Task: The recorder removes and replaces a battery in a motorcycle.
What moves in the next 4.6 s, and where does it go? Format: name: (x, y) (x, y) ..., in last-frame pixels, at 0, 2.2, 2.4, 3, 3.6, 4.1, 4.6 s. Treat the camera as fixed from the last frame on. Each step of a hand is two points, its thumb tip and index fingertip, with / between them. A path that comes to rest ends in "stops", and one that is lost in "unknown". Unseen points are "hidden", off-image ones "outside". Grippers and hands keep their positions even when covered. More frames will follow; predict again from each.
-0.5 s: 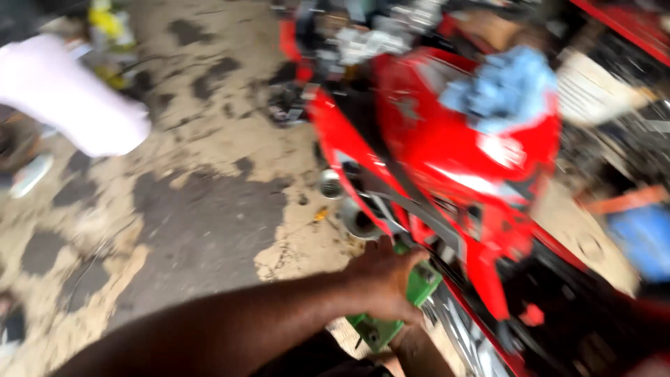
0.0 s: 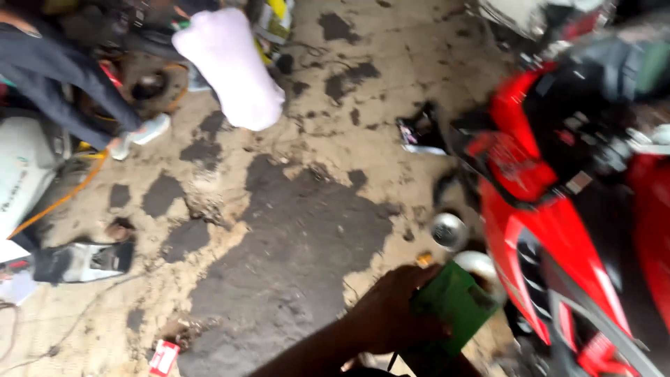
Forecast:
green motorcycle battery: (454, 306) outside outside outside outside outside outside
left hand: (444, 336)/(438, 266) outside outside outside outside outside outside
right hand: (330, 320)/(337, 301) outside outside outside outside outside outside

